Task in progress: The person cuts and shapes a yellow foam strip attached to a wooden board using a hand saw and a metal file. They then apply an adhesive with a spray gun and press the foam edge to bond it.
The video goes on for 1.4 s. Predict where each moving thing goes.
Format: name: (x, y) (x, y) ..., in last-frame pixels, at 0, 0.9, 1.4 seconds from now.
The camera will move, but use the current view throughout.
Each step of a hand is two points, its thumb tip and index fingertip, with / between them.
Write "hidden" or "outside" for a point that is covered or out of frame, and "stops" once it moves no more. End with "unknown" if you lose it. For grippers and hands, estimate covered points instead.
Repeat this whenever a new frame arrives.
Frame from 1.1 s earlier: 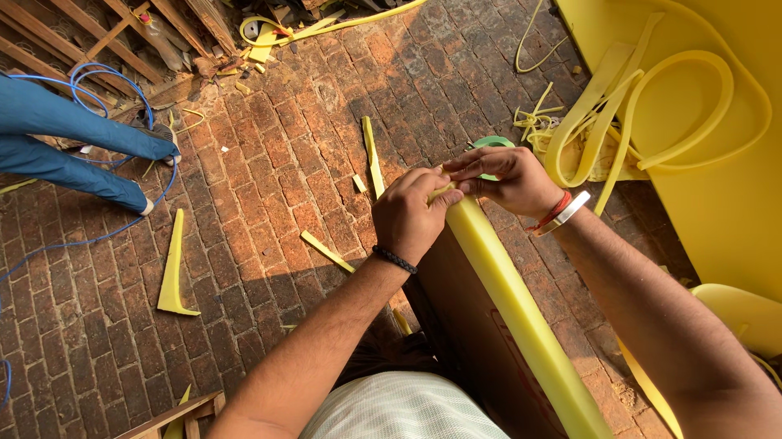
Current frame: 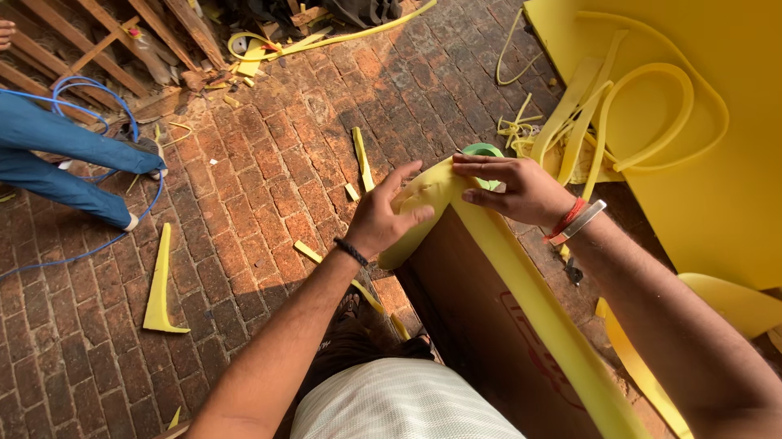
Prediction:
yellow foam strip edging a wooden board: (513, 268) (517, 263) (552, 280)
left hand: (428, 208)/(416, 165) (454, 262)/(429, 204) (441, 223)/(432, 203)
right hand: (466, 198)/(453, 167) (447, 249)/(416, 194) (440, 234)/(419, 204)

